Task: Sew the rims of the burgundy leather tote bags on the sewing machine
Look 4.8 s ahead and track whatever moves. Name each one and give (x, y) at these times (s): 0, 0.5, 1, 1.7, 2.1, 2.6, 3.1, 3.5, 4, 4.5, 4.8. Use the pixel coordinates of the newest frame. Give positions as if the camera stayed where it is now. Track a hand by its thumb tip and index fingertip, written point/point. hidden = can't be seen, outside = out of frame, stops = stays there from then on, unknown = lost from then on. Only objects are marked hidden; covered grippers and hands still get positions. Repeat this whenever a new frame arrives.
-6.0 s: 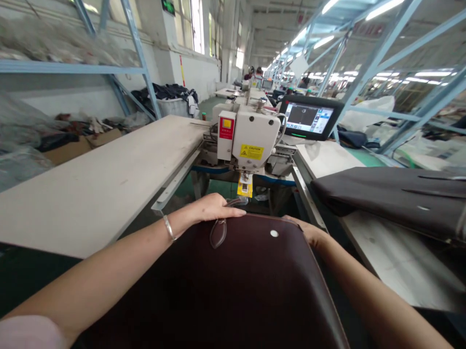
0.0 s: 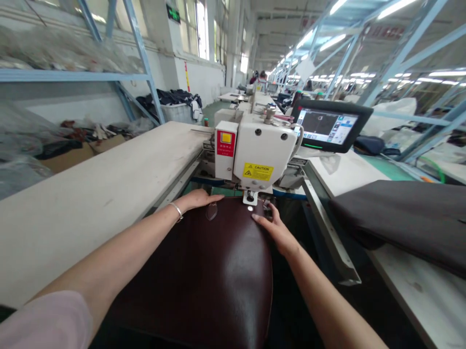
burgundy leather tote bag: (208, 271) (224, 326) (226, 340) (259, 285) (257, 260) (258, 248) stops
right hand: (255, 214)/(267, 204) (270, 266)/(273, 250) (227, 251)/(233, 255) (272, 223)/(287, 229) (271, 202)/(284, 208) (270, 198)/(282, 204) (270, 197)/(282, 204) (269, 199)/(280, 206) (270, 199)/(282, 206) (270, 200)/(281, 206) (267, 200)/(270, 204)

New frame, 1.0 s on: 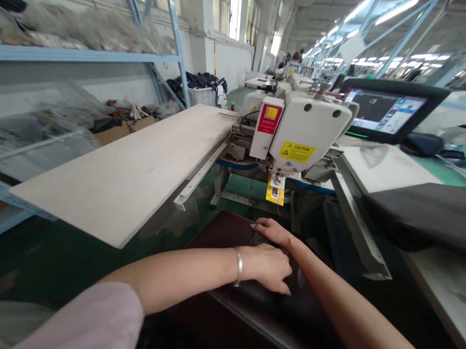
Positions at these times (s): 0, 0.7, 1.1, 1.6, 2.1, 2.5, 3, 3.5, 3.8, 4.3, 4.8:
burgundy leather tote bag: (244, 296) (282, 255) (280, 237) (281, 227) (281, 226) (281, 225) (280, 225) stops
right hand: (249, 226)/(253, 231) (301, 204)/(314, 213) (299, 186)/(311, 195) (298, 183)/(309, 192) (298, 182)/(308, 192) (297, 184)/(306, 193) (297, 184)/(308, 193) (297, 186)/(307, 193) (294, 185)/(296, 190) stops

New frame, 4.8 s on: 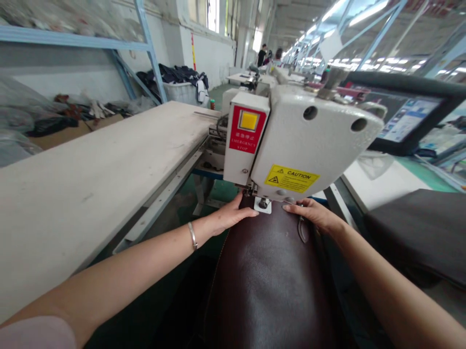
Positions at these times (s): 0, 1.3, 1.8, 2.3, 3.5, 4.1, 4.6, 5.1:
burgundy leather tote bag: (269, 276) hidden outside outside (216, 273) (215, 274) stops

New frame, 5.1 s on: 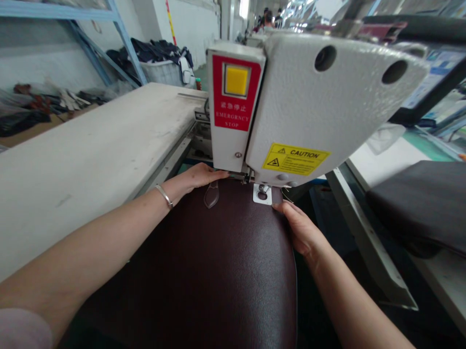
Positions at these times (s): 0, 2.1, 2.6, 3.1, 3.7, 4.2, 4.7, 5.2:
burgundy leather tote bag: (215, 269) (202, 332) outside outside outside (276, 282) (277, 263) (277, 260)
left hand: (230, 176)/(223, 178) (217, 203)/(202, 216) unknown
right hand: (271, 205)/(269, 198) (280, 333)/(272, 300) (274, 303)/(265, 259) (255, 287)/(262, 286) (286, 263)/(305, 278) (296, 203)/(312, 214) (296, 189)/(299, 199) (295, 190)/(300, 196)

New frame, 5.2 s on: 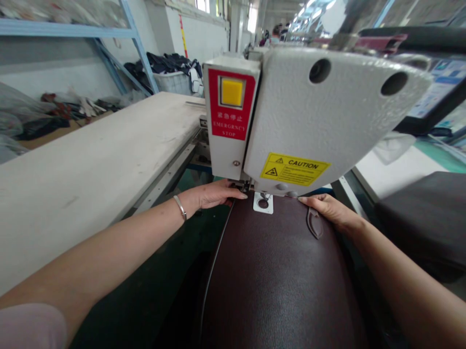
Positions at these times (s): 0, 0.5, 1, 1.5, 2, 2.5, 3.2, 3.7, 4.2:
burgundy leather tote bag: (277, 273) (277, 276) (277, 276) (276, 276) (274, 276) (273, 275) (274, 274) (267, 284) (270, 314)
left hand: (247, 198)/(252, 191) (251, 203)/(254, 193) (250, 204)/(256, 191) (251, 209)/(260, 194) (257, 217)/(265, 190) (259, 218)/(266, 189) (259, 223)/(263, 191) (258, 221)/(249, 194) (264, 257)/(255, 231)
right hand: (298, 199)/(303, 206) (298, 199)/(302, 210) (298, 199)/(304, 212) (298, 200)/(305, 212) (293, 201)/(303, 212) (291, 202)/(296, 209) (292, 203)/(294, 210) unknown

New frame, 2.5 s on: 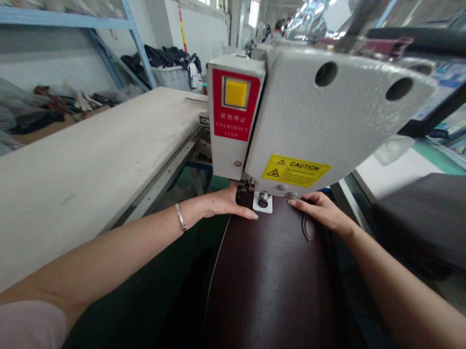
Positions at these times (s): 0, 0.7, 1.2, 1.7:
burgundy leather tote bag: (271, 273) (272, 272) (265, 282) (268, 311)
left hand: (258, 217)/(265, 188) (258, 222)/(262, 190) (257, 221)/(248, 193) (263, 256)/(254, 230)

